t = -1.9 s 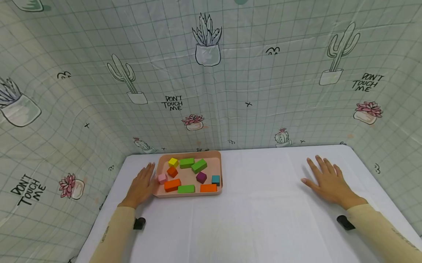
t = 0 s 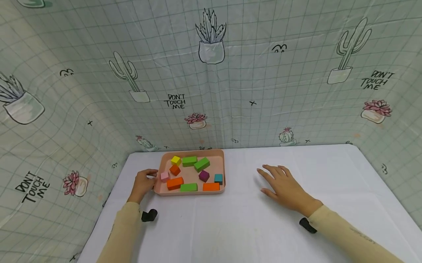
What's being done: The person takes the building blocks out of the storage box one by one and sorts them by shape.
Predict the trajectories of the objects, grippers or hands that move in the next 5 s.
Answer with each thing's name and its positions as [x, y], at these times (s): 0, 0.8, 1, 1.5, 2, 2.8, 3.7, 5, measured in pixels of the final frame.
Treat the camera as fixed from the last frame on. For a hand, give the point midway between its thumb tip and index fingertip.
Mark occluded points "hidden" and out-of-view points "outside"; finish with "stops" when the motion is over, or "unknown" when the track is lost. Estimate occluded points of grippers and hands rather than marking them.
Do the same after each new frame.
teal cube block: [218, 178] [218, 178] [218, 178] [218, 178] [217, 178] [216, 175] [244, 167] [246, 157]
right hand: [261, 179] [234, 178] [229, 177] [219, 176] [219, 174] [217, 174] [246, 167] [247, 157]

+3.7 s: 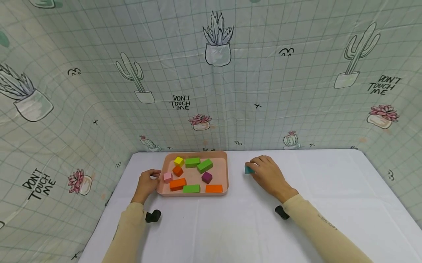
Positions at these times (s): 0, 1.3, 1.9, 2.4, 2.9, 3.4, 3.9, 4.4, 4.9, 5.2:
teal cube block: [248, 169] [249, 160] [242, 161] stops
right hand: [249, 169] [250, 159] [243, 160] [243, 160] [244, 159] [226, 175] [212, 184] [212, 188] [211, 189] [212, 186]

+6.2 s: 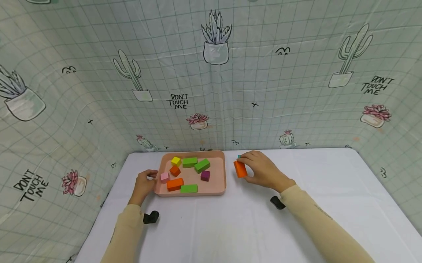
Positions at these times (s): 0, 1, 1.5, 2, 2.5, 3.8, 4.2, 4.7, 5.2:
long orange block: [240, 169] [243, 178] stops
purple cube block: [205, 176] [205, 176] [205, 176] [205, 176] [205, 176] [210, 179] [224, 170] [253, 162] [260, 161]
right hand: [242, 168] [244, 176] [243, 178] [239, 175] [218, 174] [212, 179] [226, 170] [254, 162] [260, 160]

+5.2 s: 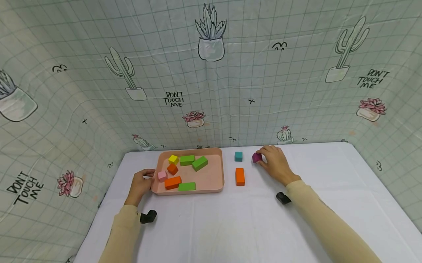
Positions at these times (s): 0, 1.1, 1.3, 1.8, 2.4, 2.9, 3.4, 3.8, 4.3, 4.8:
right hand: [258, 157] [250, 156] [250, 156] [250, 156] [238, 155] [211, 172] [194, 179] [190, 182] [186, 186] [190, 183]

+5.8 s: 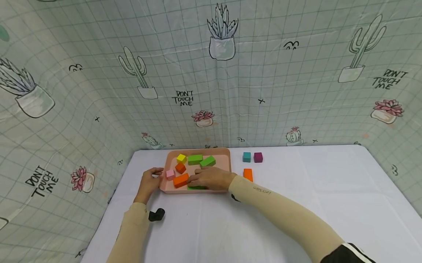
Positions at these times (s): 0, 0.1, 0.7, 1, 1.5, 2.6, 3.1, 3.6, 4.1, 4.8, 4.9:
long green block: [196, 187] [197, 187] [210, 178] [223, 169] [256, 163] [263, 176] stops
right hand: [196, 186] [196, 185] [210, 175] [223, 168] [256, 163] [262, 175] [262, 175] [261, 176] [261, 176] [257, 173] [254, 171]

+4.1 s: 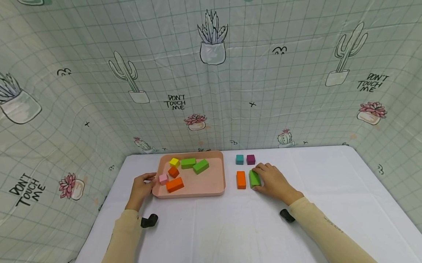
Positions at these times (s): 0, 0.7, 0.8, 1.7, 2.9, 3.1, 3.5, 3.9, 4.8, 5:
long green block: [200, 167] [200, 167] [200, 167] [200, 167] [198, 167] [197, 168] [197, 167] [201, 171] [213, 170] [219, 169]
right hand: [254, 178] [250, 175] [247, 173] [219, 168] [201, 165] [200, 166] [199, 167] [202, 167] [213, 167] [220, 168]

